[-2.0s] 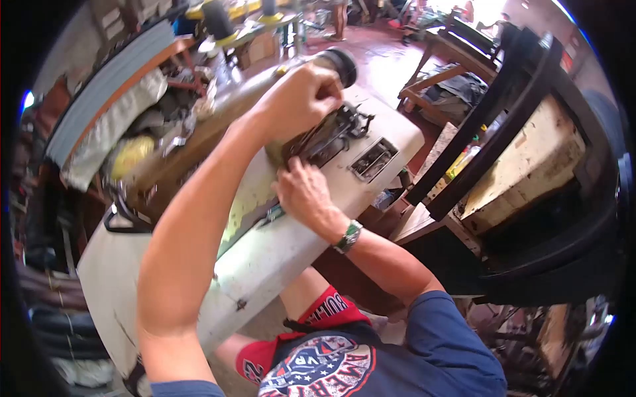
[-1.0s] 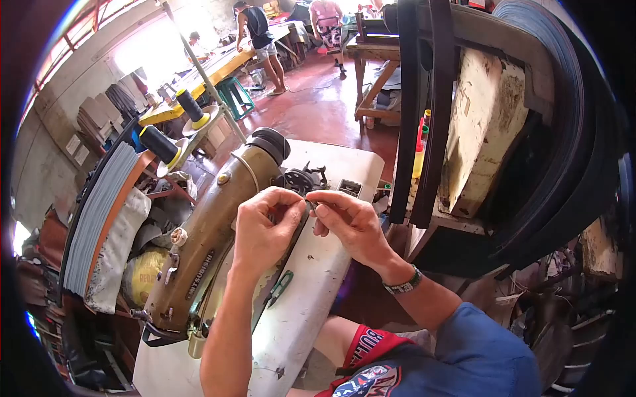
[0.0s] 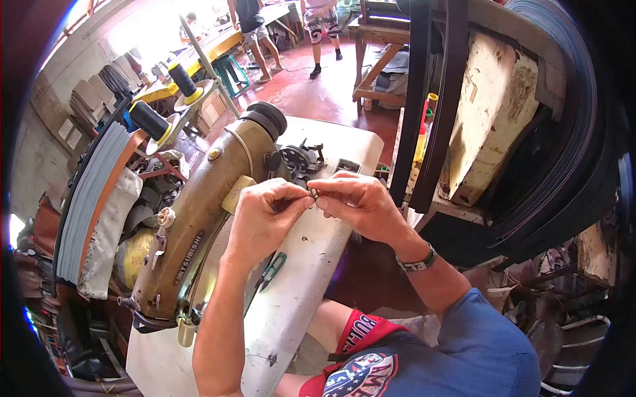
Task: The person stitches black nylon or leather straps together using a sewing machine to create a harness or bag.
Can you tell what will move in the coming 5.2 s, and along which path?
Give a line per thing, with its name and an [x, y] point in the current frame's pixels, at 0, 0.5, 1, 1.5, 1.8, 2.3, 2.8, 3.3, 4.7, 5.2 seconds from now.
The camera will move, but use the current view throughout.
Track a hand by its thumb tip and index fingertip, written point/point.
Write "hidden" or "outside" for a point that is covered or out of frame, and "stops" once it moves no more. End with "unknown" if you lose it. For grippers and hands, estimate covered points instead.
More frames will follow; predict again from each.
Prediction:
small metal bobbin: [314, 195] [316, 196] [327, 192] [352, 174] [349, 165] [346, 157] [341, 154] [339, 150] hidden hidden
left hand: [307, 202]/[306, 197] [310, 206]/[310, 200] [322, 203]/[322, 197] [349, 196]/[348, 195] [354, 186]/[350, 189] [350, 176]/[345, 178] [345, 174]/[336, 179] [329, 163]/[322, 170] [315, 141]/[313, 148] [311, 135]/[309, 142]
right hand: [322, 204]/[309, 186] [323, 206]/[313, 188] [333, 192]/[324, 179] [355, 174]/[350, 162] [349, 177]/[343, 164] [348, 167]/[343, 152] [347, 162]/[343, 150] [344, 156]/[338, 144] [325, 143]/[321, 134] [325, 139]/[320, 131]

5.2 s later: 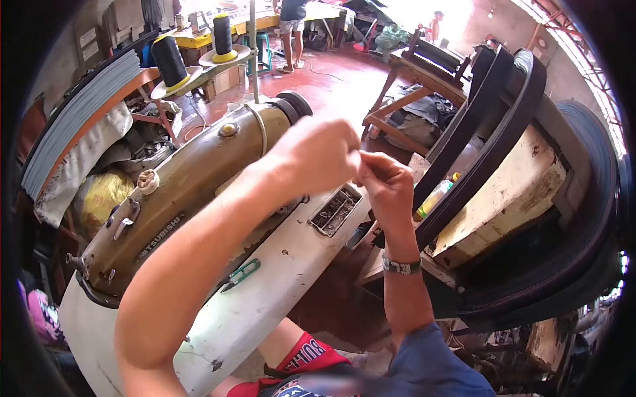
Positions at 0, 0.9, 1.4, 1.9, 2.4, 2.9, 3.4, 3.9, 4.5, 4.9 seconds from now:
small metal bobbin: hidden [359, 149] [363, 139] [329, 143] [316, 150] hidden hidden hidden hidden hidden
left hand: [346, 156]/[339, 161] [342, 162]/[332, 168] [354, 155]/[351, 157] [311, 100]/[299, 104] [315, 103]/[300, 100] [315, 102]/[298, 107] [305, 90]/[298, 95] [269, 104]/[266, 107] [316, 94]/[310, 98] [344, 275]/[361, 243]
right hand: [354, 164]/[352, 153] [362, 157]/[359, 144] [368, 141]/[368, 132] [329, 145]/[327, 141] [321, 149]/[315, 148] [305, 141]/[306, 115] [329, 95]/[334, 102] [321, 103]/[322, 105] [304, 102]/[298, 115] [304, 112]/[299, 114]

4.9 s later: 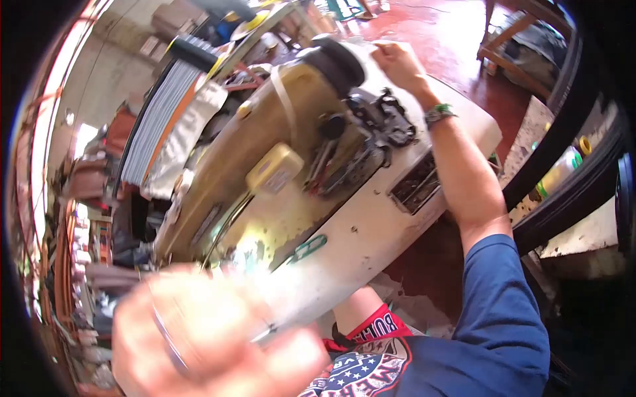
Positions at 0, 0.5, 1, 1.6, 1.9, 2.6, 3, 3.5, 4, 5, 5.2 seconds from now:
black Y-shaped suspender strap with metal clips: [152, 271] [152, 271] [152, 271] [213, 245] [218, 242] [226, 292] [227, 283] [219, 295] [215, 299] stops
black sewing machine handwheel: [339, 64] [339, 64] [336, 53] [374, 32] [360, 40] [345, 51] [355, 40] [371, 35] [326, 61] stops
left hand: [268, 345]/[298, 318] outside outside/[166, 396] [212, 255]/[202, 259] [216, 248]/[211, 253] [222, 296]/[226, 291] [222, 288]/[226, 286] [218, 295]/[221, 290] [204, 293]/[213, 295] [203, 294]/[207, 284] [202, 297]/[205, 286]
right hand: [371, 51]/[369, 55] [373, 2]/outside [291, 9]/[305, 18] [342, 17]/[344, 17] [337, 26]/[328, 31] [320, 27]/[321, 41] [328, 19]/[328, 34] [338, 38]/[337, 40] [246, 252]/[249, 239] [234, 264]/[225, 253] [235, 263]/[229, 250]

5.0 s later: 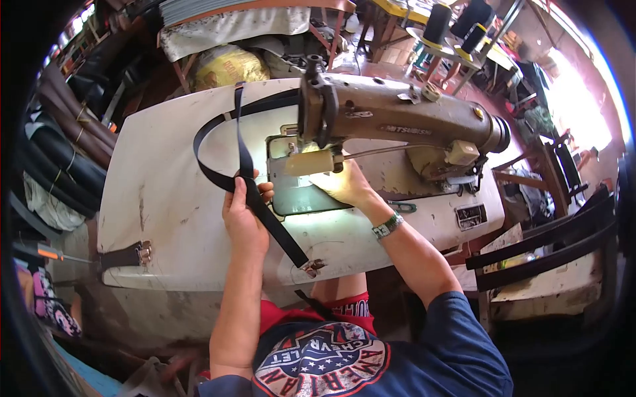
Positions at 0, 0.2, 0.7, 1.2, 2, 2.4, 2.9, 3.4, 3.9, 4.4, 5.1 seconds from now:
black Y-shaped suspender strap with metal clips: [247, 189] [245, 189] [249, 187] [264, 188] [262, 189] [259, 183] [260, 194] [261, 195] [258, 183] [251, 190] [271, 182]
left hand: [236, 178]/[246, 170] [233, 180]/[244, 170] [237, 180]/[248, 170] [247, 180]/[262, 171] [171, 44]/[171, 54] [202, 81]/[187, 86] [285, 113]/[284, 117] [283, 59]/[277, 67] [250, 196]/[250, 197] [249, 192]/[244, 194] [264, 184]/[256, 179]
right hand: [311, 173]/[309, 155] [316, 173]/[314, 156] [423, 197]/[417, 206] [250, 190]/[258, 201] [258, 196]/[262, 198] [257, 194]/[265, 199] [257, 202]/[266, 203] [258, 196]/[271, 200] [263, 191]/[271, 198] [296, 195]/[301, 198] [314, 196]/[311, 182]

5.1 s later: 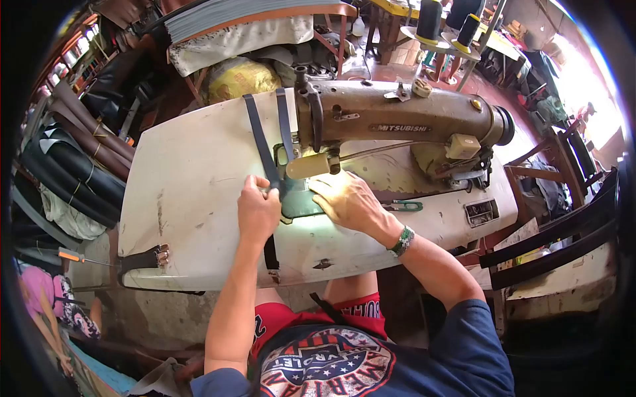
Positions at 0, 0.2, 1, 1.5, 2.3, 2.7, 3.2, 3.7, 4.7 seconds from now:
black Y-shaped suspender strap with metal clips: [277, 187] [272, 186] [293, 188] [301, 191] [296, 194] [295, 193] [251, 235] [250, 232] [293, 181]
left hand: [271, 189]/[265, 185] [269, 189]/[263, 186] [308, 183]/[299, 174] [303, 191]/[297, 183] [312, 198]/[315, 187] [309, 198]/[312, 188] [303, 199]/[310, 189] [300, 198]/[311, 186] [298, 199]/[307, 190]
right hand: [318, 198]/[314, 185] [317, 195]/[317, 187] [329, 180]/[335, 177] [326, 192]/[335, 187] [331, 221]/[325, 217] [424, 233]/[411, 212] [491, 91]/[488, 89] [496, 106]/[489, 102] [506, 103]/[495, 100]

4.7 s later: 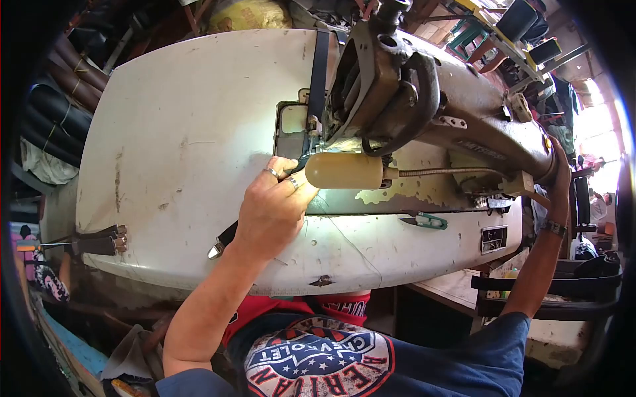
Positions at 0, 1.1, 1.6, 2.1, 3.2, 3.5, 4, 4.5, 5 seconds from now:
black Y-shaped suspender strap with metal clips: [301, 164] [300, 164] [301, 166] [306, 159] [306, 175] [309, 179] [297, 182] [295, 177] [296, 172]
black sewing machine handwheel: [552, 161] [552, 165] [554, 169] hidden [558, 172] stops
left hand: [303, 191]/[319, 182] [300, 195]/[315, 188] [303, 195]/[321, 184] [315, 194]/[310, 195] [311, 197]/[312, 194] [316, 199]/[319, 195] [313, 185]/[291, 164] [312, 179]/[293, 163] [310, 177]/[292, 160]
right hand: [560, 146]/[548, 135] [561, 153]/[549, 141] [554, 163]/[553, 149] [538, 162]/[543, 158] [333, 209]/[326, 185] [327, 199]/[323, 178] [358, 162]/[360, 146] [357, 164]/[359, 147] [354, 167]/[354, 150]

